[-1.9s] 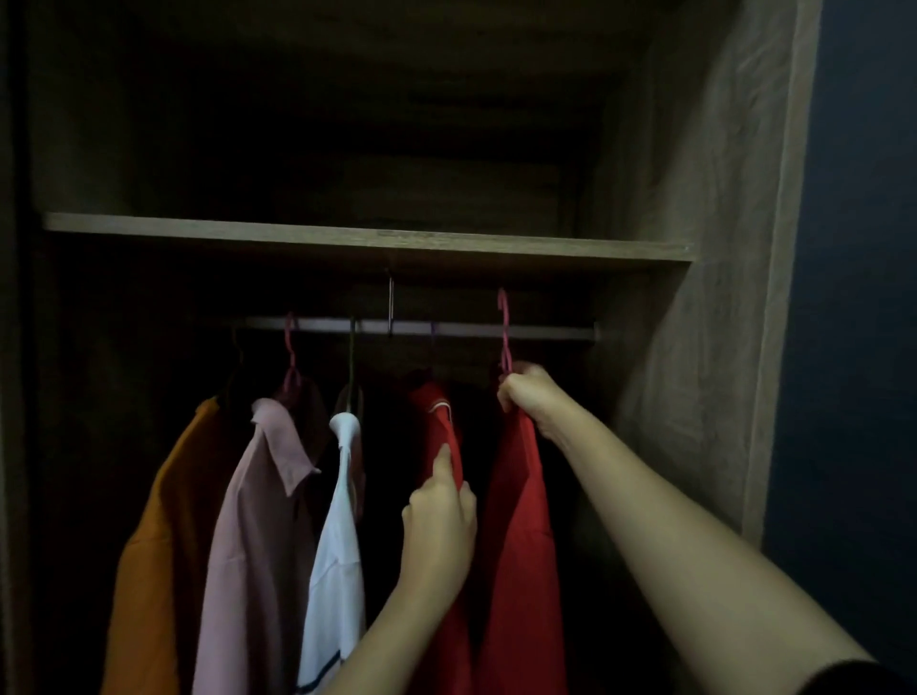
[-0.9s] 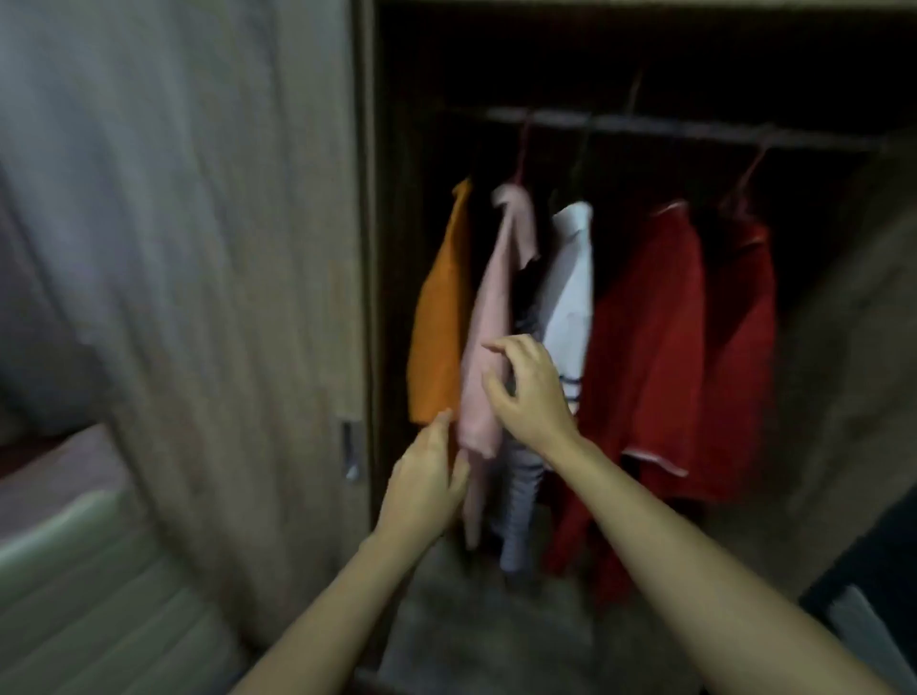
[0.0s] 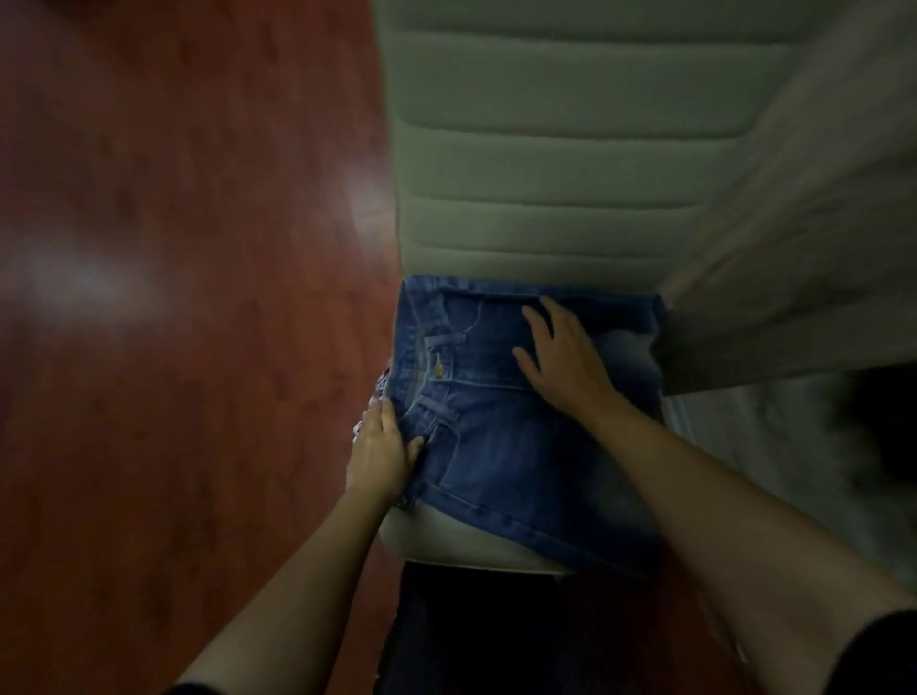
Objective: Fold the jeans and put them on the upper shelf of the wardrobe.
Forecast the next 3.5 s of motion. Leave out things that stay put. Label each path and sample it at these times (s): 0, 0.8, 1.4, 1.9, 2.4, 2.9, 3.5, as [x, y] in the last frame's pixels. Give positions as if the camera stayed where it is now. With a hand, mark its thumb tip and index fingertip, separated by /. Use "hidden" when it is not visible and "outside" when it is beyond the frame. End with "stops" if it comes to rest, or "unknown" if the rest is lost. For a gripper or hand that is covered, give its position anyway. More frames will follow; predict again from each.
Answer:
blue jeans: [523, 423] [545, 429] hidden hidden hidden hidden hidden
left hand: [418, 435]/[381, 394] [445, 433]/[428, 409] unknown
right hand: [518, 345]/[534, 306] [555, 295]/[586, 298] unknown

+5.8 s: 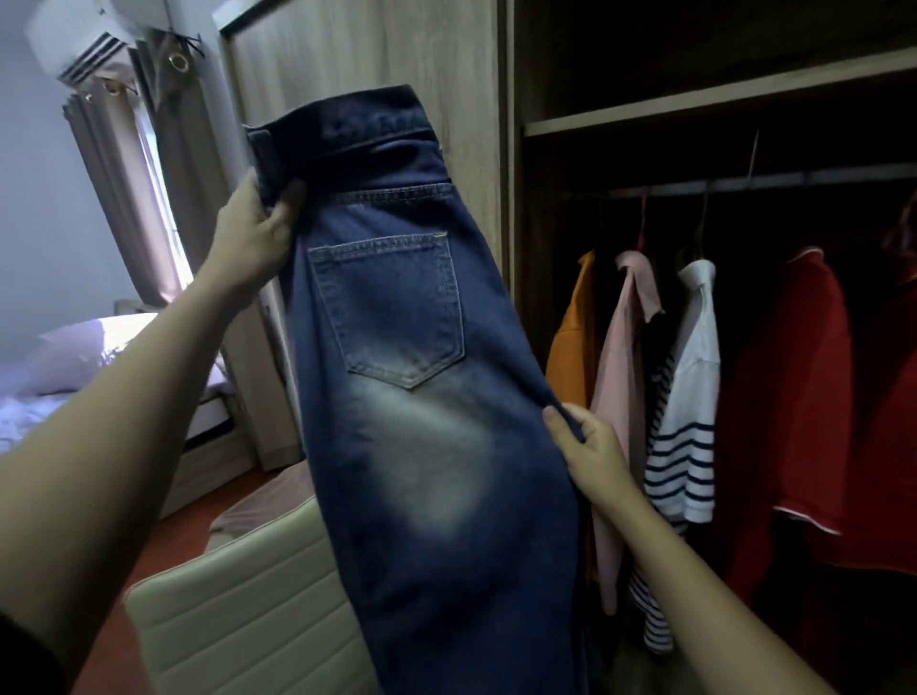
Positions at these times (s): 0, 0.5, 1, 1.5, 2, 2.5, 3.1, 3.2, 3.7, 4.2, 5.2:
blue jeans: [437, 423] [479, 503] [459, 557] [411, 536] [397, 567] [436, 556] [473, 556] [462, 575] [462, 521] [443, 499] [375, 509]
left hand: [298, 180]/[300, 187] [292, 288]/[352, 312] [391, 432]/[400, 417] [363, 381]/[362, 384] [326, 418]/[313, 387] [325, 412]/[332, 409] [346, 407]/[359, 402] [354, 423]/[365, 414] [340, 372]/[345, 361] [317, 309]/[317, 304] [278, 300]/[270, 316]
right hand: [543, 412]/[527, 421] [573, 363]/[550, 366] [554, 481]/[553, 425] [536, 447]/[540, 451] [506, 409]/[498, 427] [529, 392]/[526, 397] [540, 397]/[534, 412] [534, 422]/[519, 441] [551, 365]/[541, 350] [519, 347]/[544, 303] [443, 442]/[449, 411]

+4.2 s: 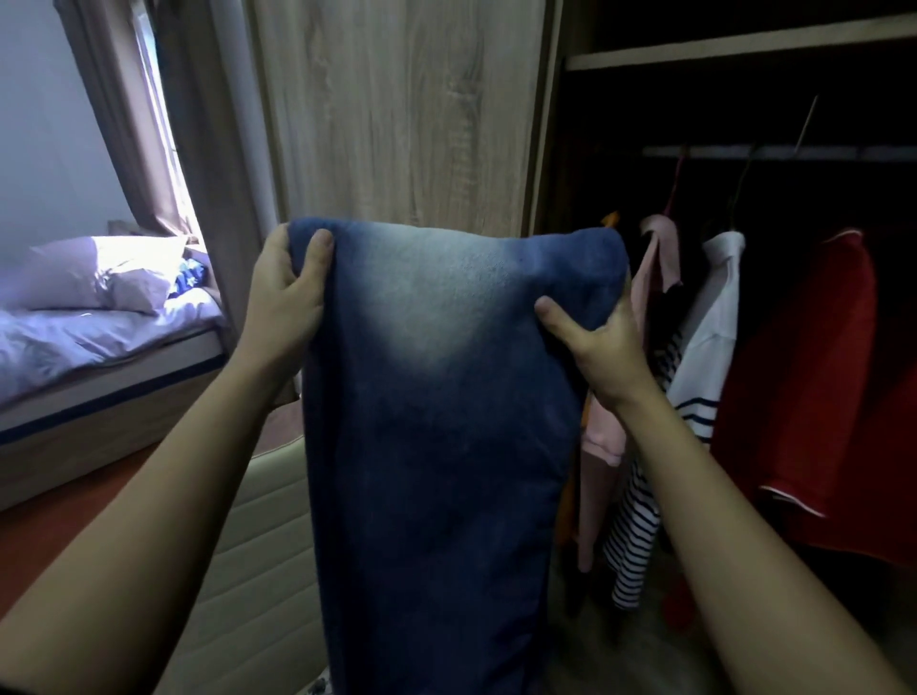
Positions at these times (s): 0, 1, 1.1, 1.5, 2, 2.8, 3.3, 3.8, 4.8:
blue jeans: [444, 444] [373, 448] [389, 449] [425, 514] [429, 502] [439, 464] [437, 450] [425, 441] [440, 480]
left hand: [329, 234]/[329, 229] [286, 221]/[277, 240] [239, 194]/[284, 235] [330, 382]/[342, 391] [358, 376]/[365, 383] [325, 401]/[299, 317] [334, 339]/[315, 317] [352, 320]/[325, 293] unknown
right hand: [539, 298]/[571, 255] [451, 387]/[457, 359] [467, 354]/[463, 335] [502, 420]/[494, 383] [518, 415]/[500, 388] [522, 355]/[492, 350] [538, 328]/[497, 301] [536, 291]/[546, 297] [517, 382]/[507, 395]

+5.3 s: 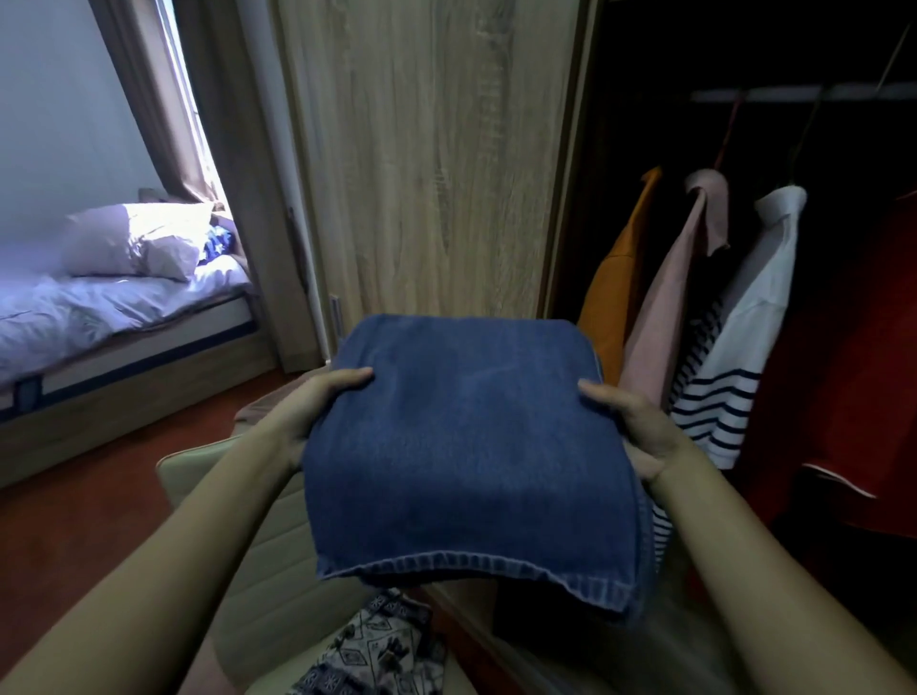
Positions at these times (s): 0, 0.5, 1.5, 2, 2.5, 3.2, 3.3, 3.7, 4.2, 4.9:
blue jeans: [473, 435] [486, 421] [474, 339] [677, 132] outside outside outside outside outside outside

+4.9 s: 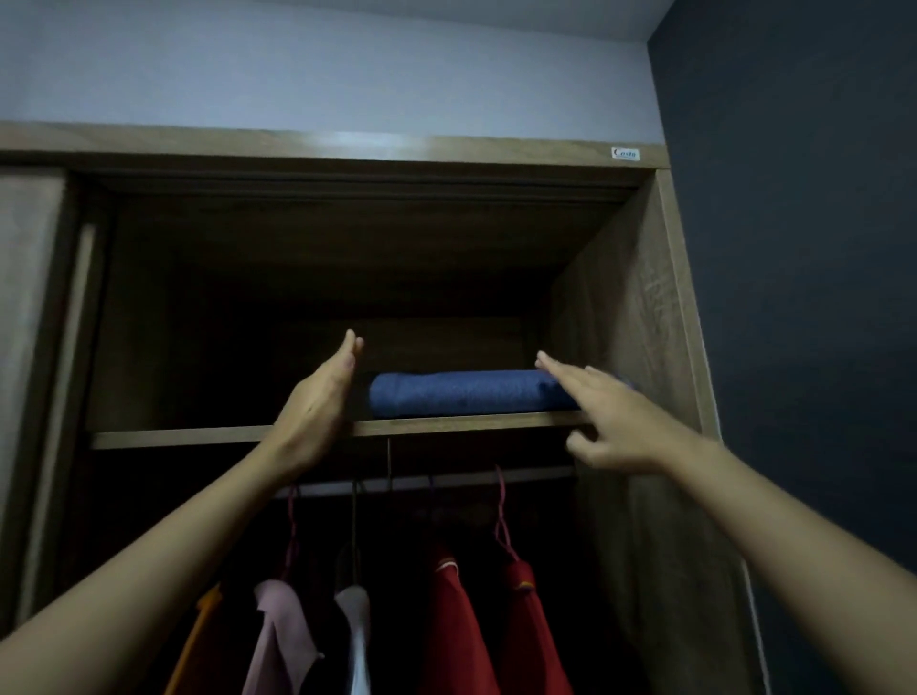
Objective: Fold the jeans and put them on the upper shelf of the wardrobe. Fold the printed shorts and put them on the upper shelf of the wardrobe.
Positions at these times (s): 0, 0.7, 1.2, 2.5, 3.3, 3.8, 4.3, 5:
left hand: [359, 350]/[357, 324] outside unknown
right hand: [561, 438]/[538, 350] outside unknown

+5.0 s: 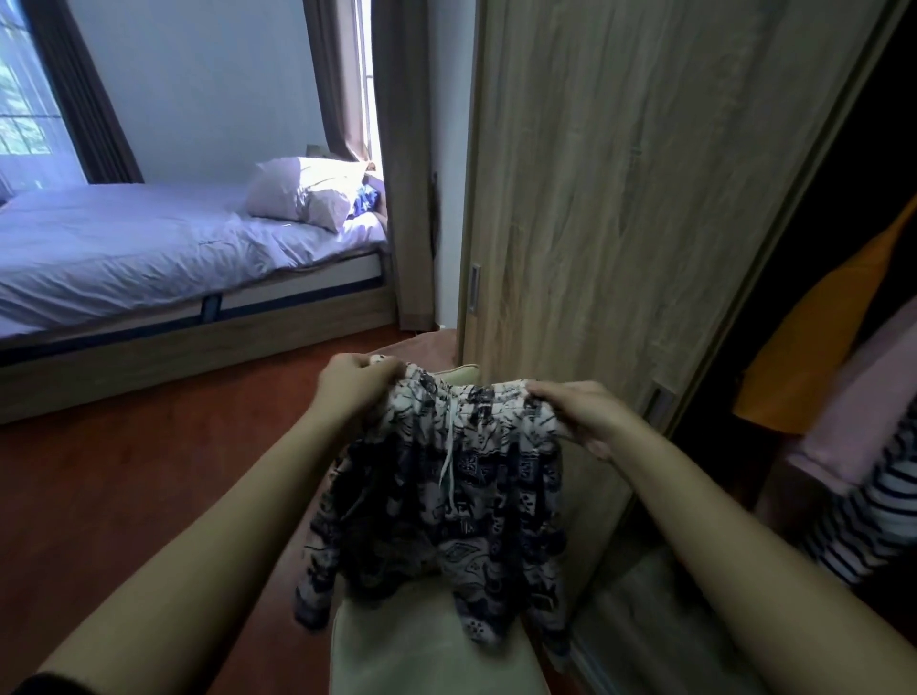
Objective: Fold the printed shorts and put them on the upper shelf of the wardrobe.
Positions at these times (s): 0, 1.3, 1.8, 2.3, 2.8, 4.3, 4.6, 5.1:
elephant-print shorts: [444, 494] [468, 541] [476, 496] [461, 462] [419, 491] [395, 657] stops
left hand: [410, 366]/[394, 390] [406, 411]/[427, 361] [476, 407]/[497, 363] [482, 311]/[435, 301] [331, 408]/[295, 402] [309, 632]/[286, 646] [306, 639]/[279, 655] [303, 629]/[275, 642]
right hand: [521, 391]/[518, 402] [500, 409]/[507, 391] [512, 399]/[528, 372] [534, 518]/[533, 498] [567, 533]/[576, 554] [482, 692]/[511, 688] [491, 676]/[506, 684] outside

